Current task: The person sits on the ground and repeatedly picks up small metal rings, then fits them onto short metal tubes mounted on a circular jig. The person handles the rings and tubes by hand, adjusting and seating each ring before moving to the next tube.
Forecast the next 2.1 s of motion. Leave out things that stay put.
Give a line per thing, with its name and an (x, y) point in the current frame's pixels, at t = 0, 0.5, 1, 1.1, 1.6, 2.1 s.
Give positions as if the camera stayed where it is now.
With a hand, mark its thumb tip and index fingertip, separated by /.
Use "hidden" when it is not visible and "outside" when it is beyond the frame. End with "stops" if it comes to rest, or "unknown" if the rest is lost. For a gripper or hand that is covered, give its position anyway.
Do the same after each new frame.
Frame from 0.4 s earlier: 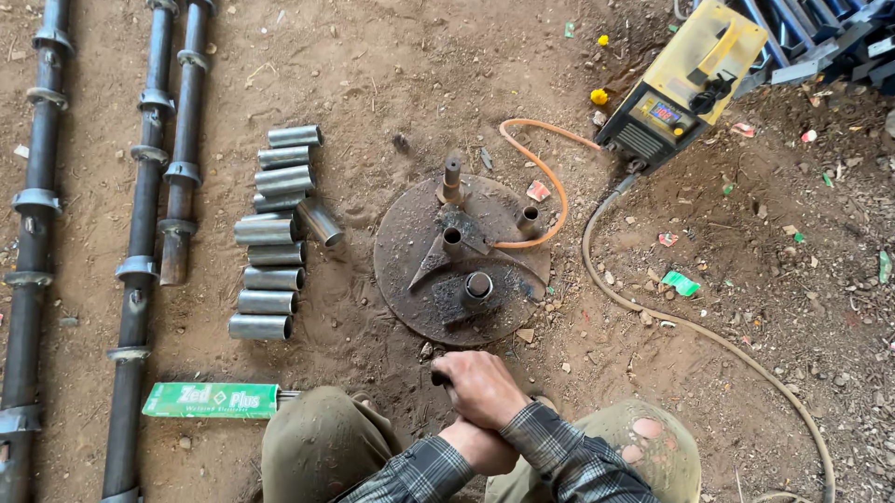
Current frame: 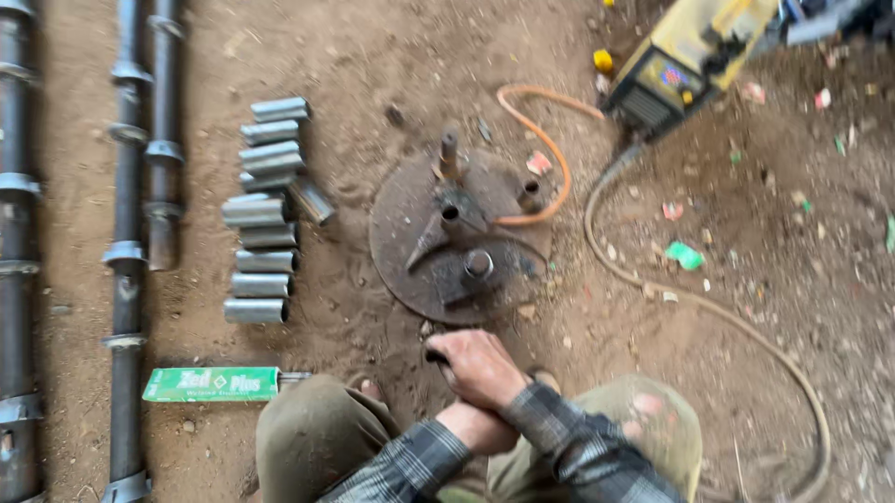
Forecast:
small dark metal ring: (435, 355) (424, 360) (421, 355) (420, 353) (438, 364) (457, 345)
left hand: (508, 433)/(519, 432) (496, 441)/(506, 440) (500, 442)/(511, 438) (510, 443)/(519, 439) (513, 430)/(525, 421) (532, 410)/(544, 396)
right hand: (439, 360)/(437, 356) (434, 368)/(429, 361) (442, 363)/(424, 350) (442, 361)/(420, 346) (445, 370)/(429, 354) (454, 353)/(446, 344)

